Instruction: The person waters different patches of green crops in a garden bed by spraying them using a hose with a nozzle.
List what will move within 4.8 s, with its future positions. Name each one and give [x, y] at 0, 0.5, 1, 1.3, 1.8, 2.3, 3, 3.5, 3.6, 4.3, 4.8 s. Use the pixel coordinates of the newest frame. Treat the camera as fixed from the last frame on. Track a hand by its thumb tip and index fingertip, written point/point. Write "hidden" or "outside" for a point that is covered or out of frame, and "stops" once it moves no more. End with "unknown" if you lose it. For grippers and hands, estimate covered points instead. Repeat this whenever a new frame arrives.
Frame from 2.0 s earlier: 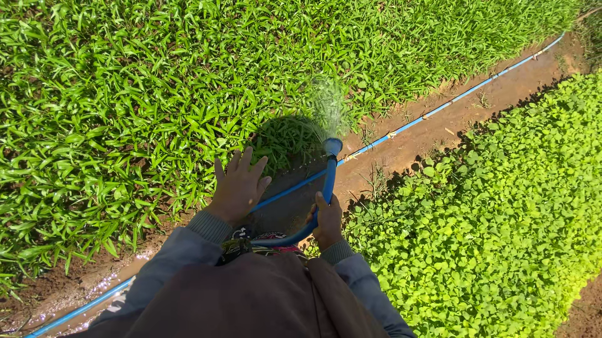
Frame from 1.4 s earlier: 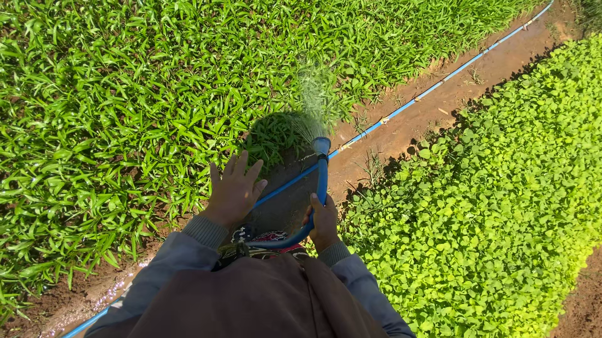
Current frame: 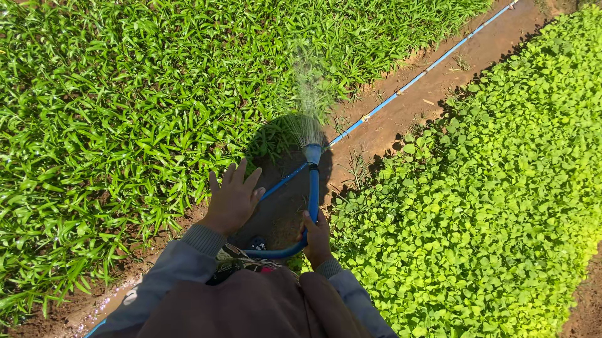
blue hose with spray nozzle: [314, 193] [310, 191] [297, 163] [275, 146] [277, 156] [294, 177] [285, 170] [288, 169] [288, 173] [276, 188] [279, 201]
left hand: [262, 190]/[258, 169] [270, 178]/[263, 156] [252, 169]/[244, 149] [222, 157]/[214, 137] [204, 142]/[199, 121] [235, 146]/[238, 126] [234, 156]/[237, 136] [234, 167]/[238, 145] [233, 170]/[236, 148] [219, 184]/[220, 158] [225, 198]/[226, 171]
right hand: [305, 212]/[305, 211] [305, 213]/[305, 203] [292, 184]/[291, 177] [271, 168]/[271, 168] [272, 171]/[271, 174] [286, 191]/[284, 194] [273, 182]/[273, 184] [275, 181]/[276, 181] [276, 184]/[277, 186] [264, 204]/[267, 201] [267, 215]/[268, 216]

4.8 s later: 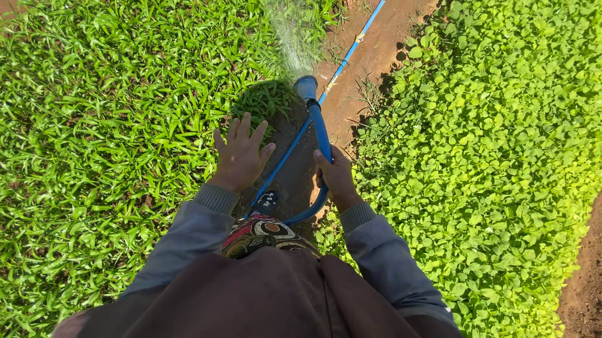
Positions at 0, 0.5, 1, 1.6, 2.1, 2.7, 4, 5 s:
blue hose with spray nozzle: [322, 134] [333, 147] [341, 155] [428, 309] outside outside outside outside
left hand: [273, 146]/[263, 121] [271, 161]/[259, 136] [286, 162]/[278, 137] [398, 226]/[415, 208] outside outside outside outside
right hand: [315, 151]/[315, 153] [326, 167]/[326, 168] [334, 175]/[335, 174] [406, 309]/[402, 305] outside outside outside outside

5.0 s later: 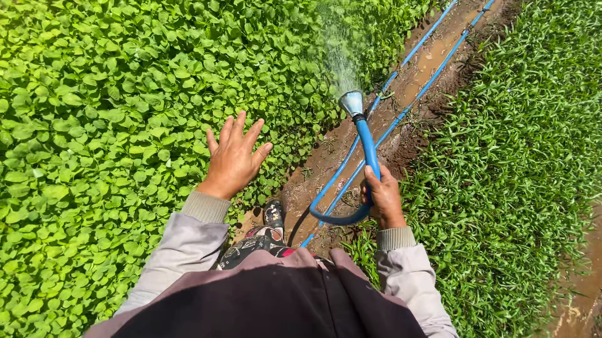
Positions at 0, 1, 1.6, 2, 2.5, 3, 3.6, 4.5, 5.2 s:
blue hose with spray nozzle: [369, 148] [398, 89] [407, 51] [433, 39] [476, 42] [458, 58] [444, 36] [398, 42] [373, 50]
left hand: [270, 146]/[260, 120] [277, 94]/[266, 69] [275, 93]/[260, 72] [325, 79]/[309, 60] [371, 73]/[358, 54] [371, 66]/[359, 47] [339, 57]/[325, 40] [320, 61]/[307, 44] [322, 51]/[310, 32]
right hand: [366, 168]/[365, 163] [395, 105]/[393, 109] [407, 69]/[404, 75] [434, 56]/[427, 59] [475, 57]/[470, 60] [460, 72]/[456, 76] [443, 52]/[441, 59] [395, 61]/[391, 63] [374, 65]/[368, 63]

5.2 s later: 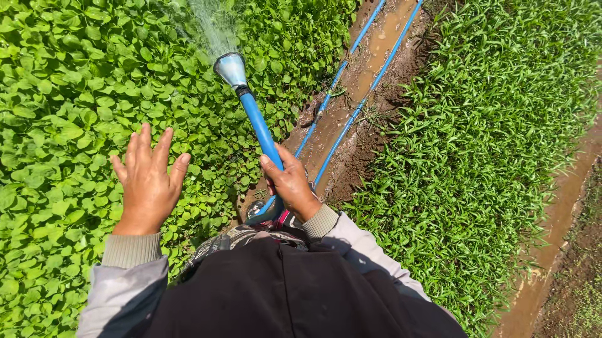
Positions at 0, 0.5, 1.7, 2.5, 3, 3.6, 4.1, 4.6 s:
blue hose with spray nozzle: [262, 131] [282, 112] outside outside outside outside outside outside
left hand: [187, 158]/[168, 130] [204, 151]/[184, 127] [347, 13]/outside outside outside outside outside outside
right hand: [263, 158]/[262, 144] [281, 143]/[280, 132] outside outside outside outside outside outside

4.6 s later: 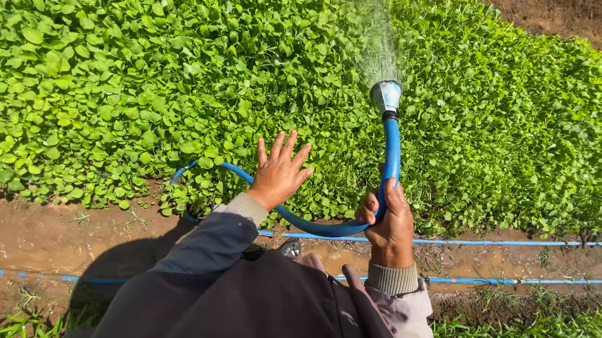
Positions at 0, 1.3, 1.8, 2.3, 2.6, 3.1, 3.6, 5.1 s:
blue hose with spray nozzle: [393, 155] [355, 114] [287, 107] [282, 123] [304, 145] [298, 152] [323, 162] [374, 175]
left hand: [311, 171]/[308, 145] [283, 185]/[282, 157] [173, 226]/[153, 213] [167, 180]/[143, 159] [178, 134]/[154, 102] [199, 145]/[179, 111] [206, 145]/[189, 111] [246, 157]/[242, 124]
right hand: [395, 180]/[382, 169] [363, 138]/[349, 128] [299, 126]/[284, 123] [292, 143]/[281, 140] [294, 171]/[297, 162] [291, 178]/[291, 175] [319, 183]/[314, 183] [357, 189]/[354, 194]

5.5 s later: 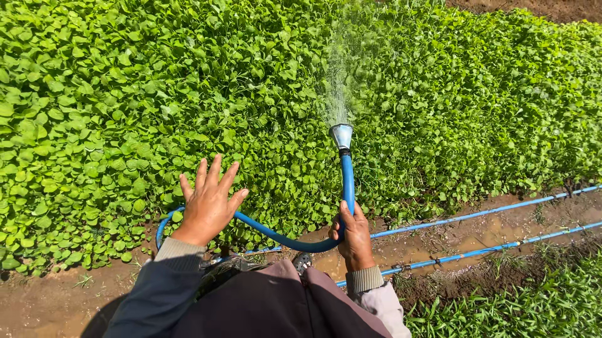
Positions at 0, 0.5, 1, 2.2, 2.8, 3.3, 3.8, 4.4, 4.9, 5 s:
blue hose with spray nozzle: [348, 183] [344, 176] [339, 177] [338, 197] [351, 208] [345, 218] [340, 222] [349, 223] stops
left hand: [246, 193]/[235, 164] [215, 195]/[198, 168] [210, 198]/[192, 169] [239, 192]/[227, 163] [276, 197]/[273, 169] [282, 205]/[279, 176] unknown
right hand: [345, 201]/[343, 207] [339, 195]/[338, 198] [336, 199]/[334, 192] [335, 216]/[334, 222] [343, 225]/[340, 228] [337, 237]/[333, 237] [333, 240]/[329, 241] [340, 239]/[338, 244] stops

